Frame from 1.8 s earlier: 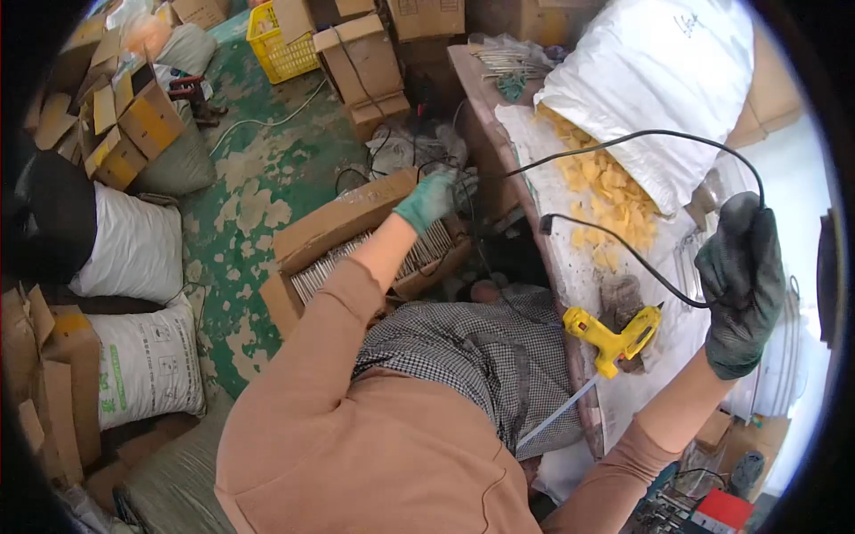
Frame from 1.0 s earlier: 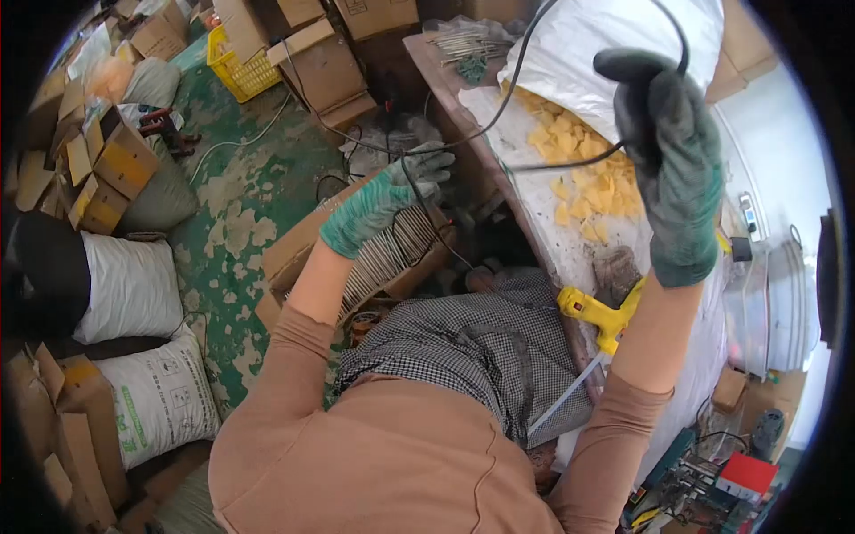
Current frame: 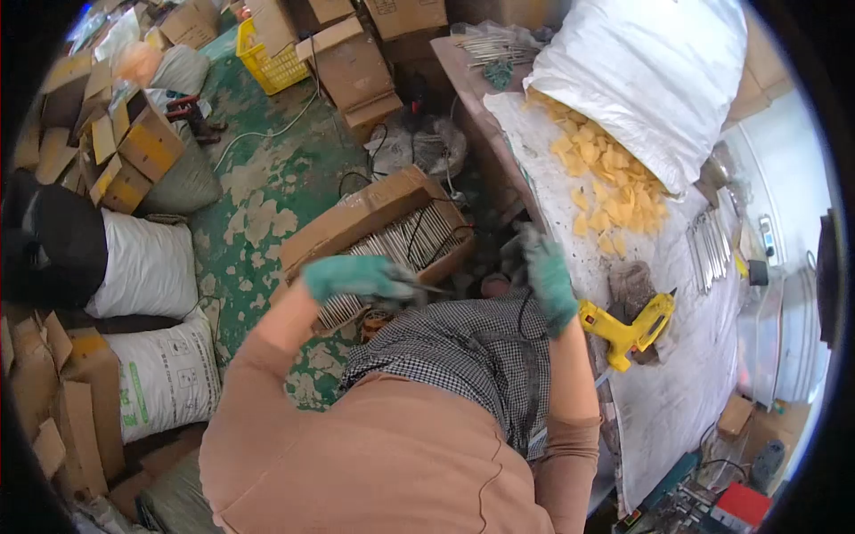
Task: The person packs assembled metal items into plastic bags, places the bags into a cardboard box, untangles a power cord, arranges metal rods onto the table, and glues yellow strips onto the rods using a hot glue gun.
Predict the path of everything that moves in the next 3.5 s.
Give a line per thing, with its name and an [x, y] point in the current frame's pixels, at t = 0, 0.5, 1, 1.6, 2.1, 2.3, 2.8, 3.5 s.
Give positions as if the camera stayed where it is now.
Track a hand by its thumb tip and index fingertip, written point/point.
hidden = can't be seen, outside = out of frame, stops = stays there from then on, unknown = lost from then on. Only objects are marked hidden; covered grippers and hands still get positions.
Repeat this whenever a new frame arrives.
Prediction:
black power cord with plug: [421, 287] [196, 51] [239, 17] outside outside [300, 46] stops
thin black glue gun cord: [468, 228] [504, 202] [506, 220] [493, 233] [462, 226] [460, 222] [449, 218] [443, 230]
left hand: [414, 299]/[417, 297] [170, 80]/[187, 76] outside [304, 9]/[285, 1] [320, 19]/[301, 3] [371, 100]/[361, 87] [402, 172]/[392, 165] [391, 128]/[390, 123]
right hand: [526, 226]/[508, 244] [550, 222]/[527, 229] [553, 219]/[532, 226] [530, 242]/[525, 234] [528, 252]/[545, 224] [534, 267]/[534, 247] [517, 301]/[512, 282] [530, 290]/[529, 278]

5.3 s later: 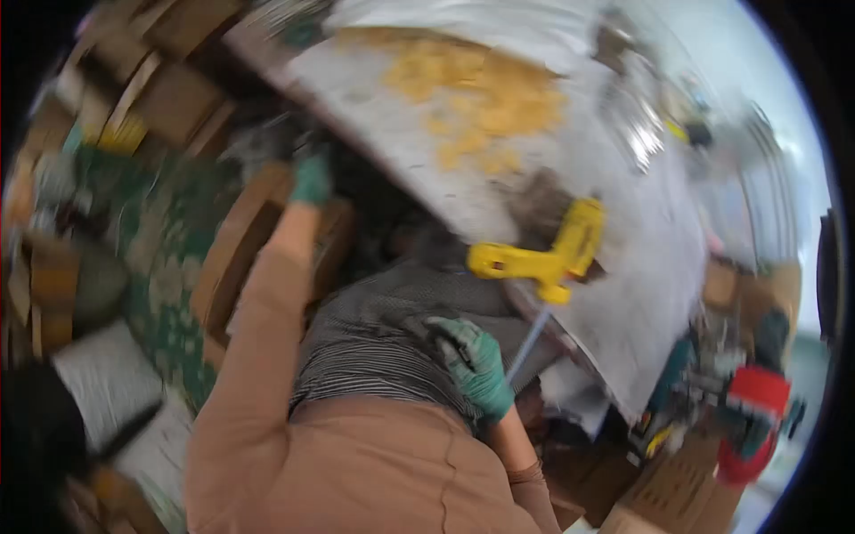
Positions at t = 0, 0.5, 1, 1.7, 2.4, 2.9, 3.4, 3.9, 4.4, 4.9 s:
large bundle of metal rods: [262, 270] [262, 270] [261, 287] [284, 267] [266, 261] [323, 167] [650, 100] [619, 152] [637, 152] [622, 176]
left hand: [329, 161]/[338, 145] [264, 293]/[253, 289] [254, 302]/[234, 337] [269, 264]/[263, 281] [235, 262]/[260, 259] [250, 145]/[285, 126] [667, 48]/[650, 53] [657, 168]/[643, 138] [660, 151]/[664, 124] [466, 39]/[453, 23]
right hand: [441, 342]/[431, 321] [295, 277]/[288, 260] [258, 281]/[271, 257] [269, 268]/[288, 232] [255, 268]/[278, 225] [310, 183]/[404, 112] [678, 97]/[690, 112] [645, 151]/[635, 134] [654, 167]/[644, 148] [652, 221]/[661, 208]

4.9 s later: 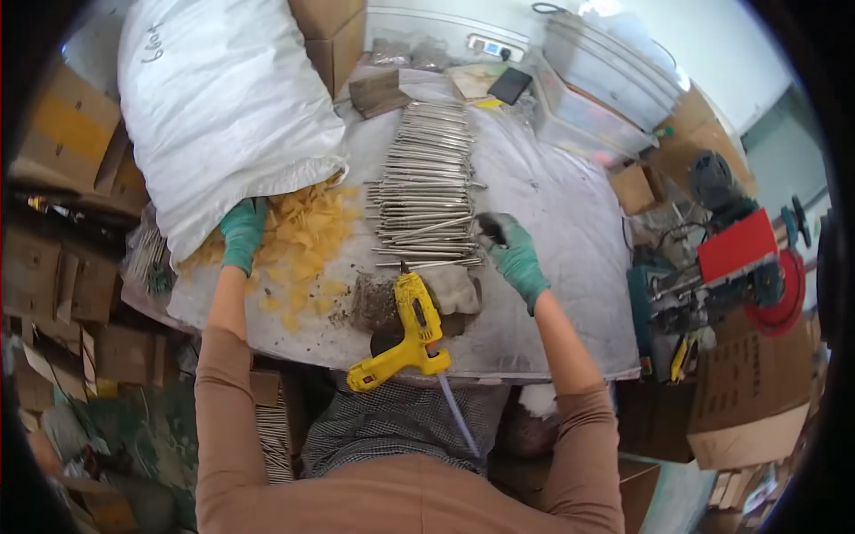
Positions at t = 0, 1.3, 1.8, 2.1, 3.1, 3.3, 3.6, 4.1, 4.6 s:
yellow hot glue gun: [414, 340] [414, 340] [414, 340] [414, 340] [421, 336] [433, 341] [438, 321] [437, 325] [424, 309]
handful of metal rods: hidden [535, 249] [519, 222] [534, 256] [531, 327] [512, 292] [460, 256] [465, 361] [429, 330]
dirty gray-brown pad: [377, 302] [377, 302] [377, 302] [377, 302] [377, 302] [385, 323] [396, 347] [409, 355] [404, 358]
left hand: [260, 203]/[245, 196] [338, 305]/[338, 284] [335, 307]/[335, 290] [319, 293]/[317, 285] [388, 403]/[386, 389] [413, 414]/[409, 401] [460, 406]/[458, 392] [394, 382]/[387, 372] [373, 378]/[370, 366]
right hand: [483, 232]/[486, 211] [544, 231]/[540, 227] [502, 219]/[503, 213] [518, 254]/[518, 246] [499, 340]/[497, 333] [487, 314]/[486, 301] [454, 274]/[454, 255] [453, 370]/[465, 352] [451, 339]/[456, 316]

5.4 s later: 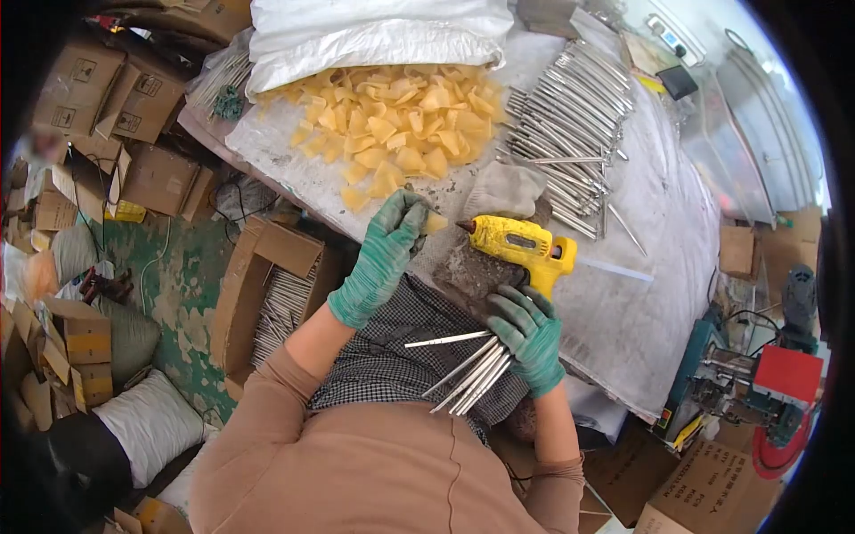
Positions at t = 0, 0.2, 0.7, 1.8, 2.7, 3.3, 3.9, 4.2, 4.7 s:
handful of metal rods: [478, 371] [479, 369] [481, 371] [488, 372] [662, 337] [631, 226] [650, 233] [631, 197] [695, 275]
yellow plastic tip: [434, 223] [442, 221] [454, 218] [475, 267] [655, 289] stops
single metal rod: hidden hidden hidden [504, 301] [638, 329] stops
left hand: [423, 206]/[430, 209] [433, 206]/[438, 207] [446, 203]/[451, 203] [476, 246]/[477, 251] [515, 359]/[521, 331] [497, 333]/[496, 310] [483, 328]/[497, 315] [403, 259]/[409, 244] [388, 205]/[377, 195]
right hand: [496, 336]/[495, 322] [500, 333]/[497, 318] [502, 334]/[497, 318] [518, 352]/[529, 309] [650, 350]/[658, 342] [644, 253]/[651, 240] [637, 236]/[620, 227] [626, 222]/[627, 216] [671, 287]/[673, 279]

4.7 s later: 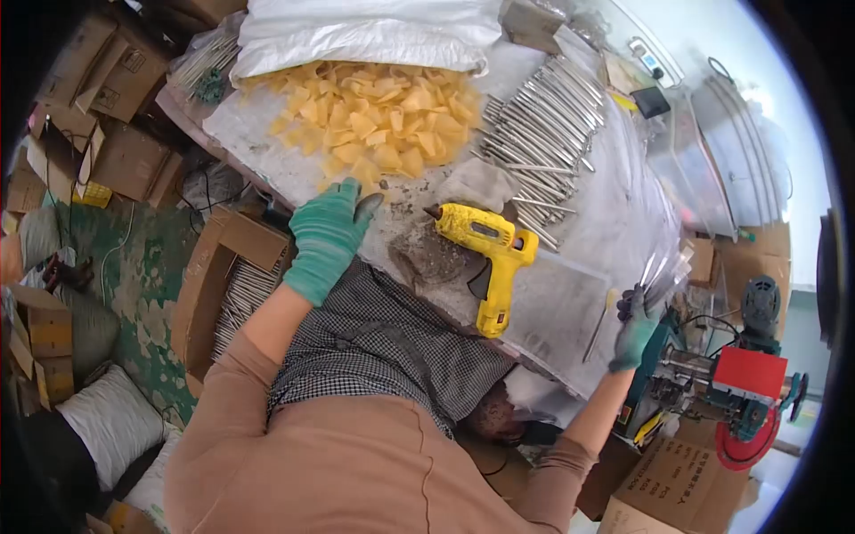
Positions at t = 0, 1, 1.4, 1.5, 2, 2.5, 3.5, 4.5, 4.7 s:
handful of metal rods: [655, 280] [435, 350] [455, 350] [471, 345] [448, 337] [442, 350] [467, 354] [458, 358] [445, 326]
yellow plastic tip: hidden [410, 211] [410, 207] [407, 209] [407, 211] [415, 244] [615, 296] stops
yellow plastic tip: hidden hidden hidden hidden hidden hidden [382, 200] [410, 207] [410, 215]
single metal rod: hidden hidden hidden hidden [450, 257] [449, 285] [596, 335] stops
single metal rod: hidden hidden hidden hidden hidden hidden hidden [432, 305] [447, 265]
left hand: [365, 200]/[354, 190] [404, 198]/[405, 187] [411, 184]/[412, 176] [409, 185]/[412, 181] [401, 191]/[404, 183] [424, 215]/[426, 207] [395, 184]/[395, 175] [414, 183]/[420, 187] [412, 190]/[419, 195]
right hand: [631, 291]/[633, 283] [460, 322]/[462, 303] [465, 312]/[472, 292] [472, 310]/[481, 286] [474, 313]/[483, 282] [465, 323]/[476, 298] [489, 322]/[497, 304] [459, 316]/[469, 296] [461, 320]/[473, 274]

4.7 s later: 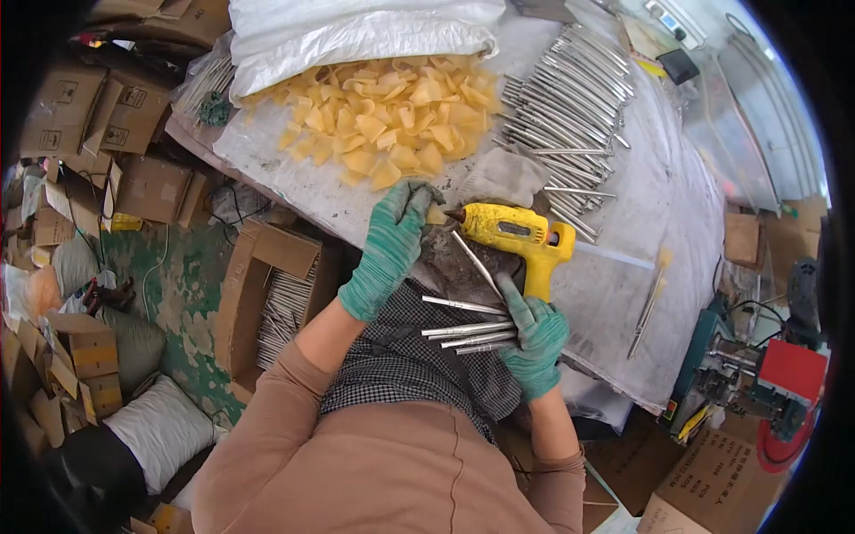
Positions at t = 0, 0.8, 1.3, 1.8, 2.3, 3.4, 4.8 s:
handful of metal rods: [474, 335] [521, 347] [599, 325] [495, 361] [466, 351] [472, 359] [625, 321]
yellow plastic tip: [436, 215] [520, 238] [654, 254] stops
yellow plastic tip: hidden hidden hidden hidden [419, 206] [445, 205] [641, 256]
single metal rod: [478, 266] [530, 287] [632, 296] stops
single metal rod: hidden hidden hidden [476, 320] [446, 319] [454, 304] [628, 290]
left hand: [427, 193]/[437, 197] [437, 206]/[430, 183] [386, 175]/[391, 159] [389, 184]/[402, 153] [411, 182]/[405, 172] [429, 188]/[431, 182] [411, 166]/[416, 147]
right hand: [493, 327]/[501, 279] [524, 328]/[545, 298] [607, 324]/[623, 307] [507, 320]/[517, 306] [496, 319]/[497, 303] [496, 324]/[496, 308] [610, 324]/[632, 308]

